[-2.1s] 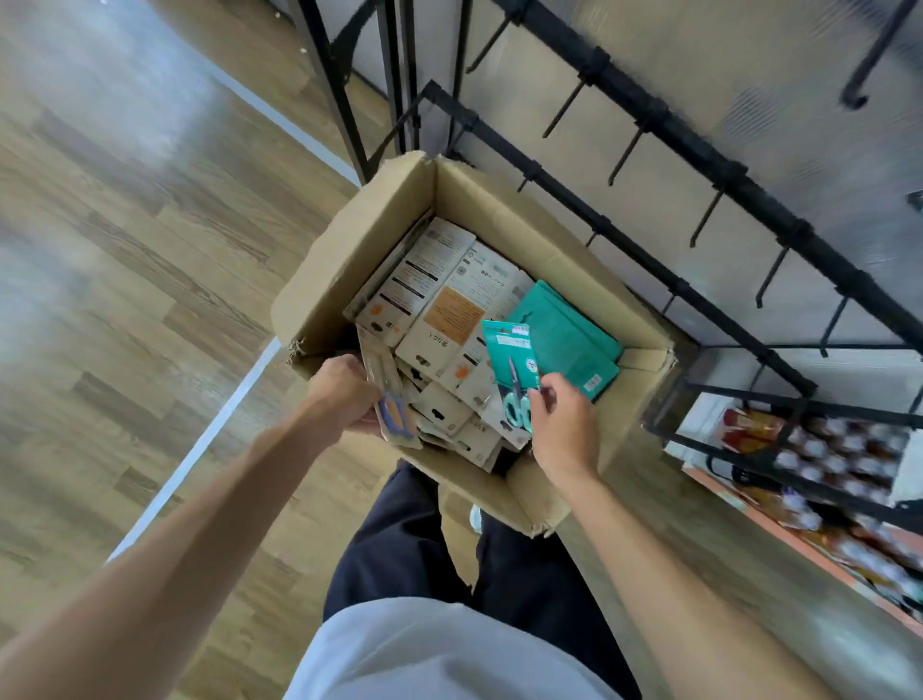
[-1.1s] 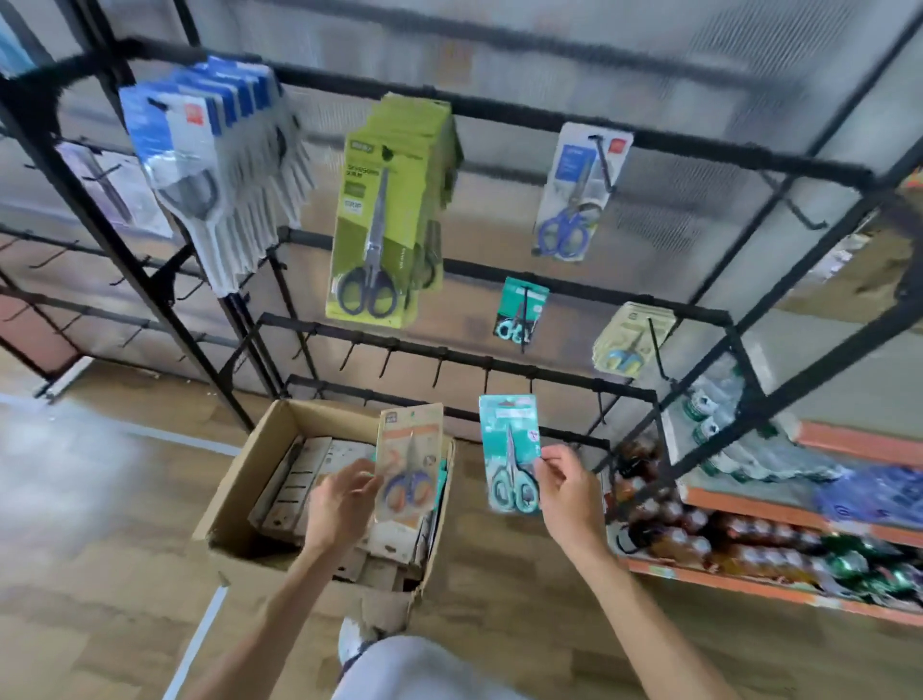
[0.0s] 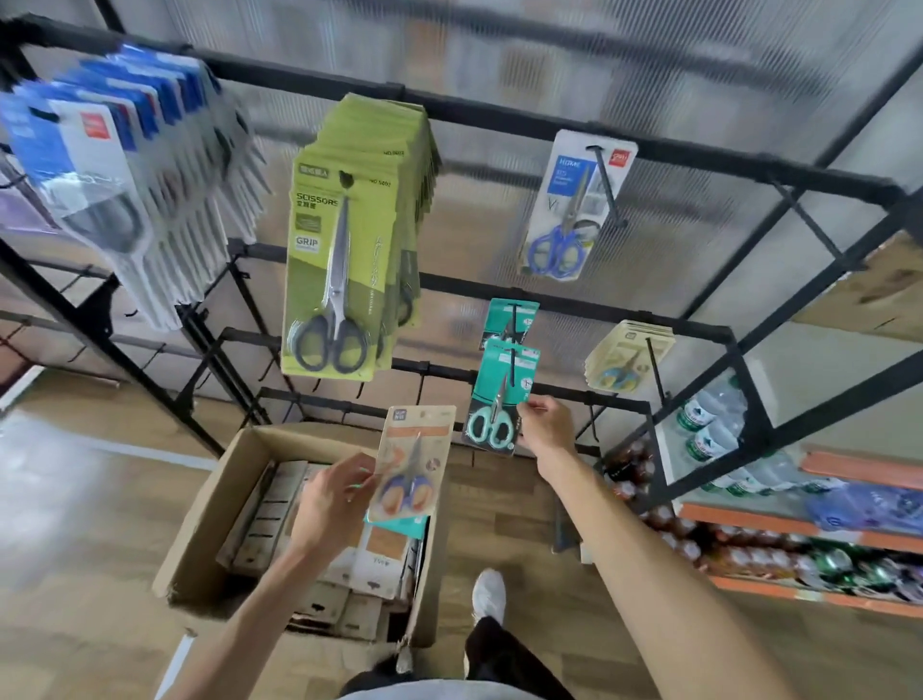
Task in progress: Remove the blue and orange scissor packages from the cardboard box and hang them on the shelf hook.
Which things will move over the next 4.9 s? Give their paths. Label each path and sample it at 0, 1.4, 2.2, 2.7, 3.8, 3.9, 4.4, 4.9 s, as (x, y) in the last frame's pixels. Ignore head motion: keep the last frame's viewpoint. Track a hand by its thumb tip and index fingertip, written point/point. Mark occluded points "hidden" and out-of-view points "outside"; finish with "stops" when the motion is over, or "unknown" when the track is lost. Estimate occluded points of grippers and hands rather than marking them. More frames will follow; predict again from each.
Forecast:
teal scissor package: (500, 395) (502, 336) stops
orange package of blue-and-orange scissors: (411, 463) (432, 463) (636, 466) (642, 463) (628, 366) stops
left hand: (383, 477)/(382, 481) (401, 475)/(405, 472) (587, 484)/(603, 458) (598, 490)/(588, 458) (589, 542)/(587, 486) (578, 552)/(575, 494) (440, 580)/(424, 528) (320, 619)/(300, 570)
right hand: (516, 404)/(518, 405) (458, 492)/(462, 475) (680, 485)/(677, 482) (691, 468)/(689, 467) (643, 450)/(644, 441) (627, 475)/(628, 463) (487, 531)/(481, 494) (383, 552)/(385, 524)

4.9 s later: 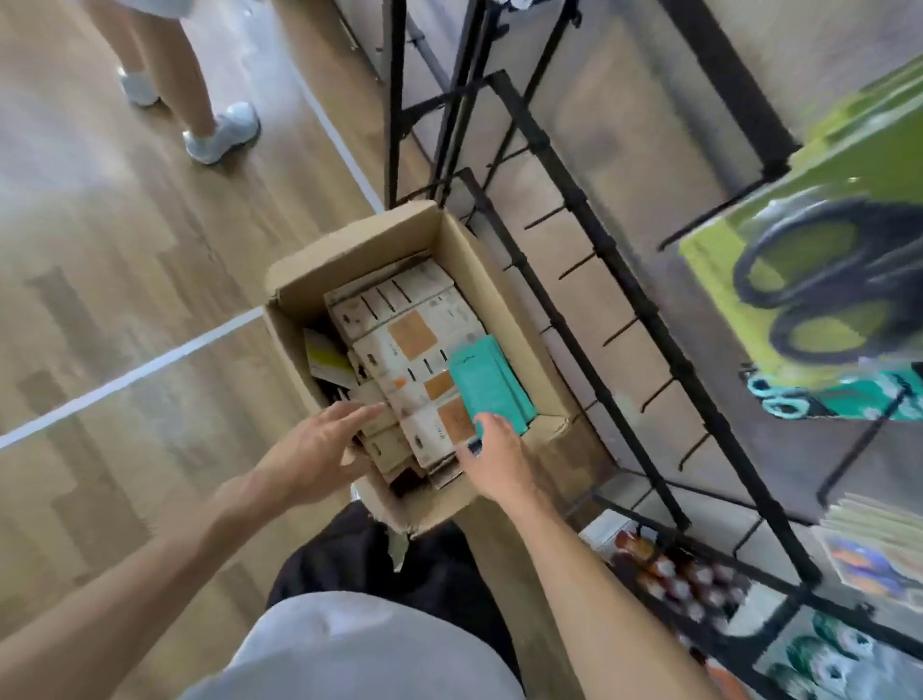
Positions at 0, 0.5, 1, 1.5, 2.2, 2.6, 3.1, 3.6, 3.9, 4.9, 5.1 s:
teal scissor package: (487, 384) (473, 374) (466, 392) (463, 392) (451, 395) (455, 405) (488, 389) (750, 551) (774, 565) outside outside
teal scissor package: hidden hidden (428, 398) (434, 385) (427, 400) (431, 404) (394, 384) (540, 430) (623, 437) (615, 453) (585, 455)
left hand: (370, 457)/(387, 397) (406, 435)/(417, 391) (418, 424)/(422, 386) (435, 413)/(419, 395) (418, 400)/(416, 402) (415, 397)/(417, 404) (359, 378)/(369, 379) (517, 417)/(532, 415) (605, 428)/(625, 427) (605, 455)/(615, 463) (571, 456)/(575, 456)
right hand: (458, 445)/(477, 419) (467, 420)/(496, 368) (468, 395)/(475, 391) (485, 391)/(486, 387) (471, 396)/(469, 394) (478, 405)/(477, 401) (515, 393)/(517, 398) (728, 554)/(729, 556) (757, 560)/(751, 559) (864, 433)/(834, 436) (682, 540)/(662, 502)

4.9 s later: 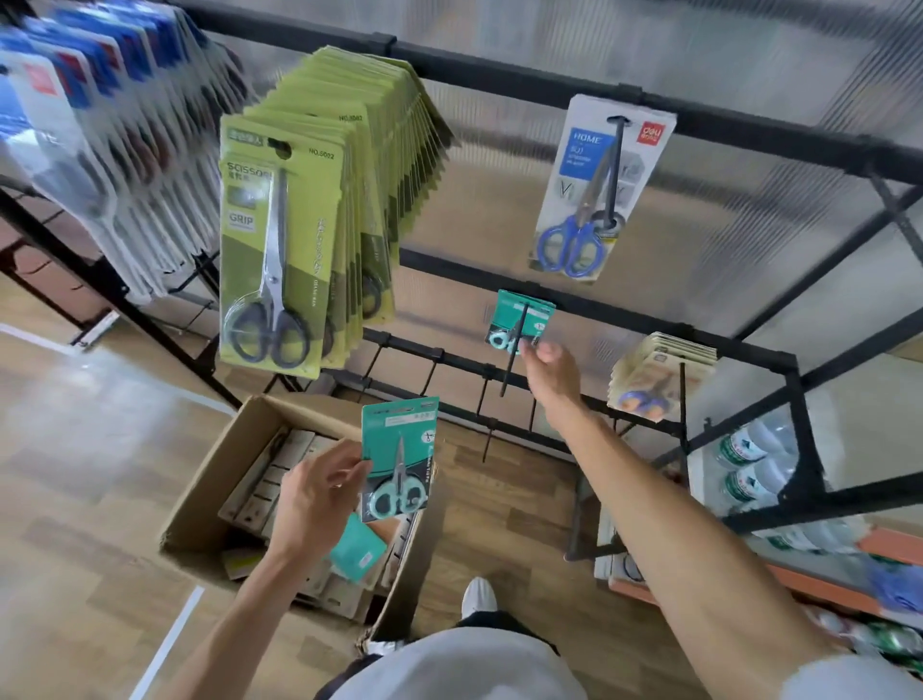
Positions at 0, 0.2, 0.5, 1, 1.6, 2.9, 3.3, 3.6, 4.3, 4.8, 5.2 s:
teal scissor package: (398, 459) (391, 474) (402, 474) (468, 460) (512, 347) (515, 326) stops
teal scissor package: (356, 548) (356, 548) (356, 548) (356, 548) (356, 548) (356, 548) (345, 530) (303, 527) (269, 542) (307, 529) (401, 480)
white package of black scissors: hidden hidden hidden (388, 511) (388, 511) (388, 511) (388, 511) (377, 520) (331, 488) (372, 462) (506, 497)
left hand: (365, 465)/(372, 464) (355, 481)/(360, 479) (365, 484)/(376, 479) (409, 477)/(407, 438) (450, 450)/(453, 396) (328, 571)/(319, 537) (364, 533)/(353, 511) (300, 556)/(296, 511) (230, 563)/(234, 558) (253, 556)/(259, 548) (355, 513)/(362, 497)
right hand: (523, 341)/(529, 351) (446, 477)/(454, 465) (441, 490)/(438, 479) (497, 450)/(500, 448) (535, 346)/(534, 349) (372, 523)/(378, 508) (387, 524)/(389, 510) (400, 522)/(367, 498) (339, 481)/(337, 478) (390, 460)/(389, 446) (532, 498)/(531, 500)

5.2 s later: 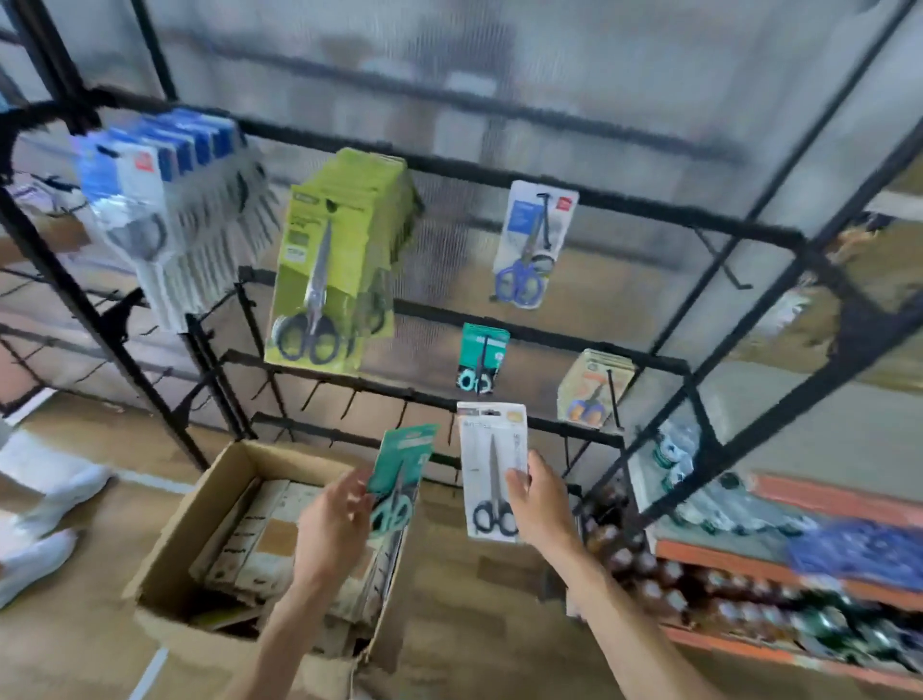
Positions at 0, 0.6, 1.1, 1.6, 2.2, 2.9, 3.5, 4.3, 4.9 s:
teal scissor package: (399, 479) (511, 476) (565, 388) (551, 371) (577, 361) (541, 367) (529, 385) (460, 455) (478, 376)
white package of black scissors: (493, 472) (660, 498) (718, 385) (716, 369) (739, 382) (672, 280) (673, 268) stops
left hand: (368, 498)/(373, 484) (482, 494)/(495, 487) (534, 394)/(548, 386) (523, 371)/(534, 361) (567, 360)/(580, 350) (535, 373)/(553, 364) (510, 388)/(524, 378) (435, 485)/(431, 445) (430, 477)/(433, 436)
right hand: (514, 470)/(513, 474) (683, 494)/(683, 481) (755, 362)/(751, 354) (742, 352)/(738, 343) (767, 351)/(753, 350) (693, 279)/(694, 274) (600, 364)/(596, 349) (501, 414)/(500, 414) (508, 349)/(505, 355)

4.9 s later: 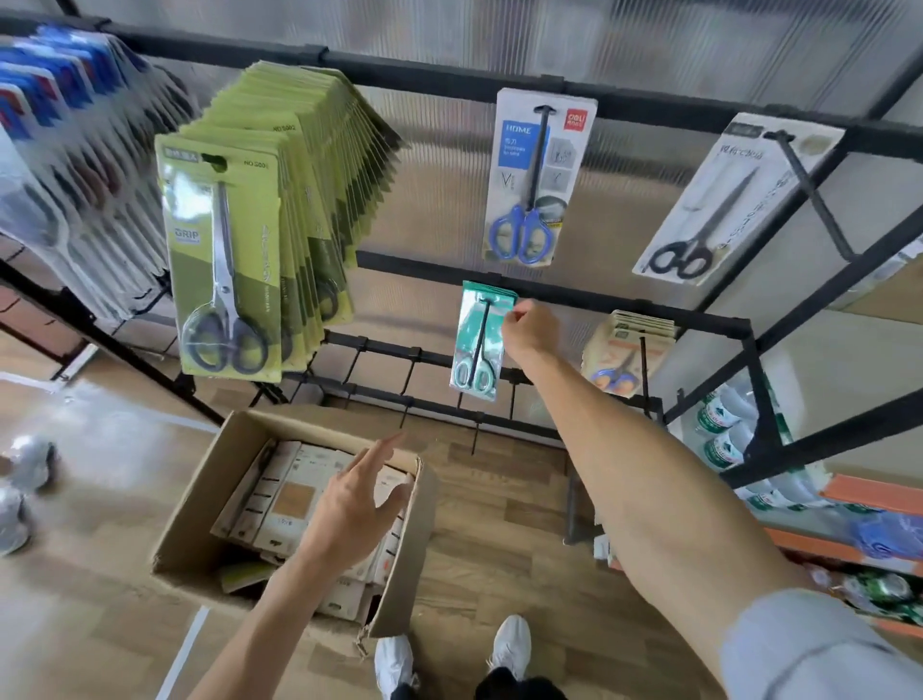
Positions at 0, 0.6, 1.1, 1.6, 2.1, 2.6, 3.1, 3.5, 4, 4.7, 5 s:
yellow package of blue-and-yellow scissors: (247, 576) (247, 576) (247, 576) (247, 576) (247, 561) (246, 545) (282, 536) (327, 519) (358, 515) (370, 503) (370, 505)
white package of black scissors: (366, 517) (366, 517) (366, 517) (366, 517) (366, 517) (366, 517) (366, 517) (366, 517) (366, 517) (329, 543) (307, 557)
left hand: (406, 484)/(409, 436) (292, 598)/(284, 546) (290, 609)/(287, 572) (267, 581)/(265, 556) (240, 569)/(252, 570) (195, 564)/(203, 548) (241, 564)/(244, 555) (292, 574)/(293, 578) (330, 559)/(309, 544) (291, 556)/(297, 534) (259, 563)/(266, 555)
right hand: (511, 314)/(508, 320) (381, 557)/(399, 535) (342, 562)/(354, 540) (349, 554)/(350, 538) (366, 555)/(365, 537) (359, 552)/(358, 535) (309, 536)/(320, 537) (333, 500)/(331, 497) (355, 493)/(350, 493) (366, 482)/(360, 482) (366, 485)/(359, 484)

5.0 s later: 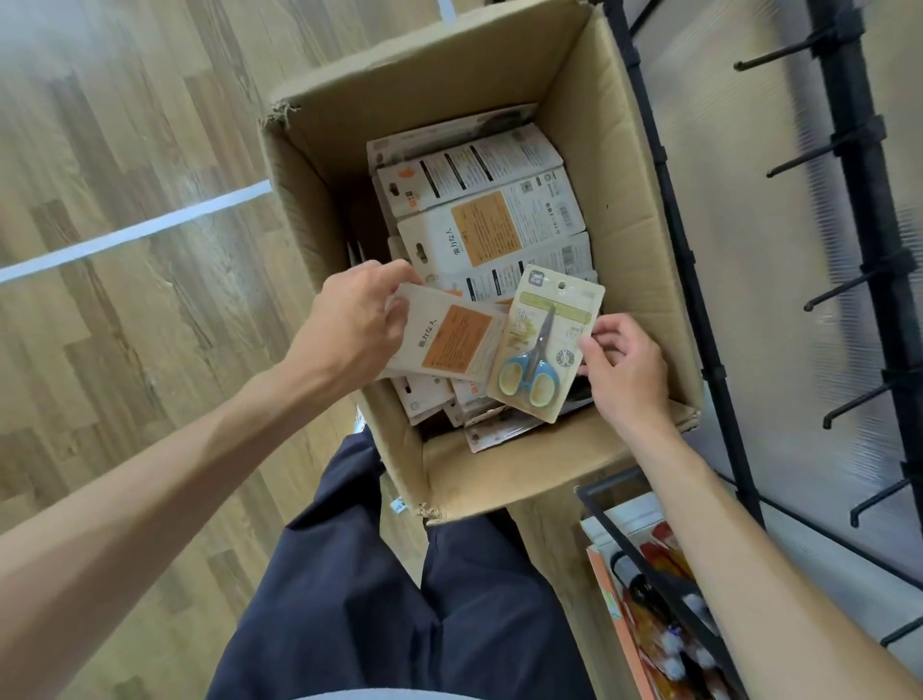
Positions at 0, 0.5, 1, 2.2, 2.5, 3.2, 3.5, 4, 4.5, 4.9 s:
yellow package of blue-and-yellow scissors: (545, 342) (563, 347) (610, 490) hidden hidden hidden hidden hidden hidden hidden
white package of black scissors: (447, 336) (428, 315) (368, 346) outside outside hidden hidden hidden hidden hidden
left hand: (399, 285)/(413, 279) (404, 289)/(394, 289) (330, 296)/(352, 207) outside unknown
right hand: (586, 336)/(587, 330) (610, 347)/(613, 339) (638, 401)/(638, 396) outside outside outside outside outside unknown

